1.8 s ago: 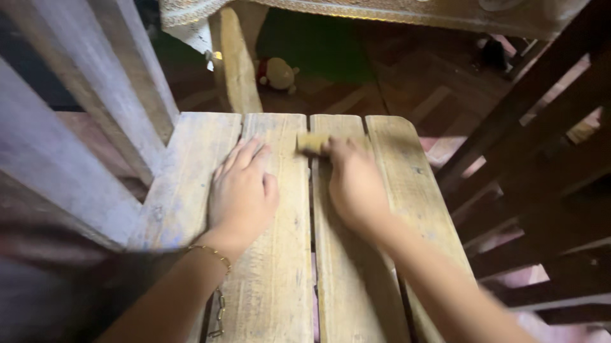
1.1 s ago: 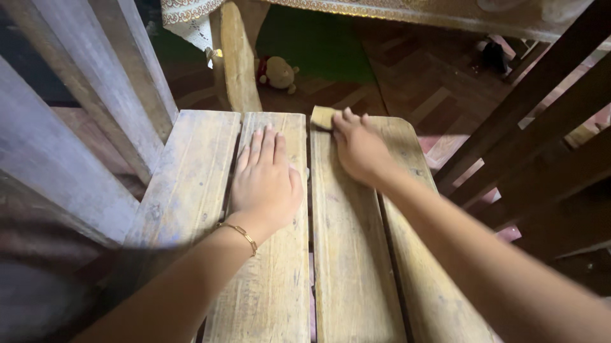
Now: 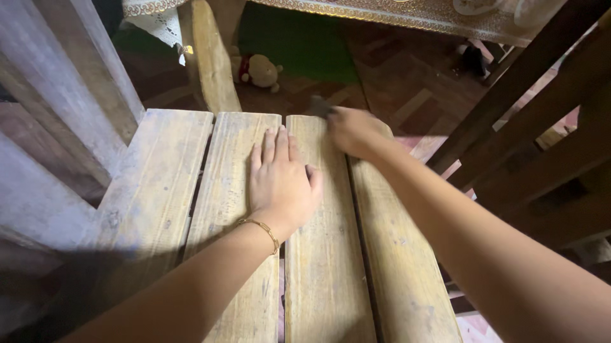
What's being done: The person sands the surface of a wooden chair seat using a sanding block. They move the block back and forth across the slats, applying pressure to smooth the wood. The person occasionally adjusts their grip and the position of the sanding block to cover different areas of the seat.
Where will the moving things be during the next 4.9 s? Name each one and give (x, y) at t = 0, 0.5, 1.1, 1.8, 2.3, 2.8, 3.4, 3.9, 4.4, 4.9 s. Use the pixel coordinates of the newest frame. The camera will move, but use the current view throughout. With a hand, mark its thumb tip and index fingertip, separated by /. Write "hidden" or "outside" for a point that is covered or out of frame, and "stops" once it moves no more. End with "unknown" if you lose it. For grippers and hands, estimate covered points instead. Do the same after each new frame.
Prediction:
folded yellow sandpaper: (332, 112) (366, 111) (368, 107) (283, 108) (347, 107) (303, 110) (274, 117) (346, 130) (299, 114) (262, 101)
left hand: (308, 169)/(286, 135) (305, 167)/(276, 129) (304, 167)/(267, 133) (307, 168)/(270, 133) (306, 168)/(268, 132) (306, 167)/(269, 132) (302, 172)/(268, 130) (300, 167)/(269, 132) (294, 165)/(263, 129) (265, 145)/(233, 118)
right hand: (334, 119)/(333, 118) (361, 118)/(363, 119) (365, 114)/(368, 116) (291, 117)/(294, 119) (348, 114)/(351, 117) (310, 118)/(307, 114) (293, 126)/(286, 116) (357, 139)/(355, 124) (305, 121)/(300, 113) (268, 108)/(271, 113)

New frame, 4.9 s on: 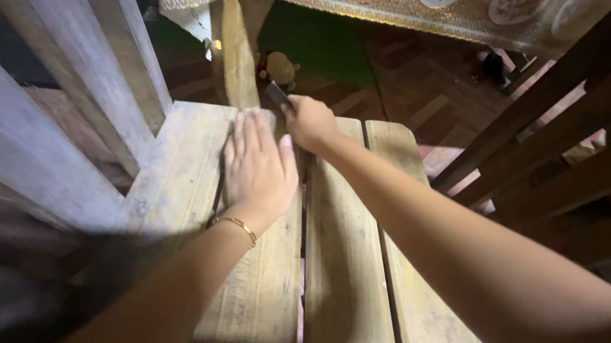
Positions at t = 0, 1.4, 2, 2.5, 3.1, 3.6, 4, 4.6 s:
folded yellow sandpaper: (282, 98) (350, 109) (328, 103) (364, 106) (398, 107) (423, 152) (412, 121) (396, 118)
left hand: (285, 143)/(254, 114) (276, 156)/(242, 125) (275, 154)/(243, 124) (274, 153)/(242, 122) (291, 160)/(259, 126) (324, 168)/(292, 121) (338, 165)/(314, 122) (335, 164)/(315, 123)
right hand: (287, 106)/(289, 110) (351, 118)/(352, 123) (330, 115)/(334, 122) (368, 116)/(373, 125) (396, 121)/(401, 128) (420, 167)/(422, 177) (400, 122)/(405, 135) (394, 128)/(396, 138)

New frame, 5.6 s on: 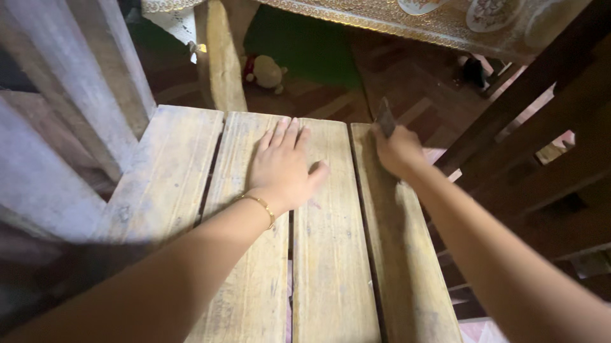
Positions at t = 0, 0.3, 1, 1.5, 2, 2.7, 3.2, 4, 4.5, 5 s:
folded yellow sandpaper: (387, 120) (380, 119) (388, 107) (397, 135) (396, 117) (398, 122) (392, 145) (408, 123) (418, 228) (397, 139)
right hand: (376, 126)/(385, 133) (369, 126)/(382, 120) (368, 107)/(383, 119) (378, 132)/(383, 147) (382, 122)/(396, 131) (384, 126)/(396, 139) (384, 156)/(392, 154) (400, 140)/(400, 151) (404, 244)/(424, 216) (384, 145)/(393, 141)

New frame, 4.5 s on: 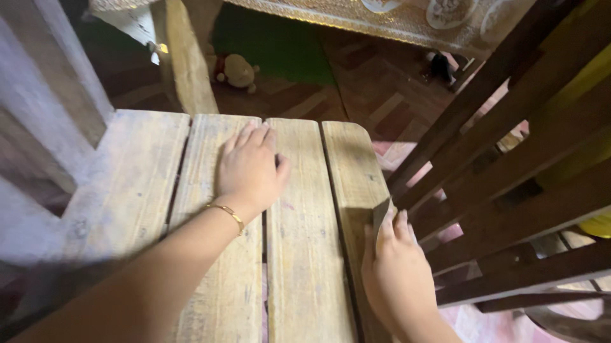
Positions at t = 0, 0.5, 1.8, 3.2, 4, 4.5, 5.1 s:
folded yellow sandpaper: (384, 215) (364, 132) (254, 238) (239, 241) (253, 119) (262, 221) (284, 178)
left hand: (281, 156)/(269, 130) (280, 161)/(266, 125) (218, 272)/(233, 241) (234, 285)/(242, 240) (247, 132)/(251, 128) (249, 247)/(259, 222) (264, 193)/(285, 168)
right hand: (372, 232)/(390, 204) (352, 139)/(360, 135) (233, 260)/(242, 196) (270, 277)/(256, 241) (270, 129)/(269, 123) (286, 245)/(279, 224) (301, 201)/(295, 179)

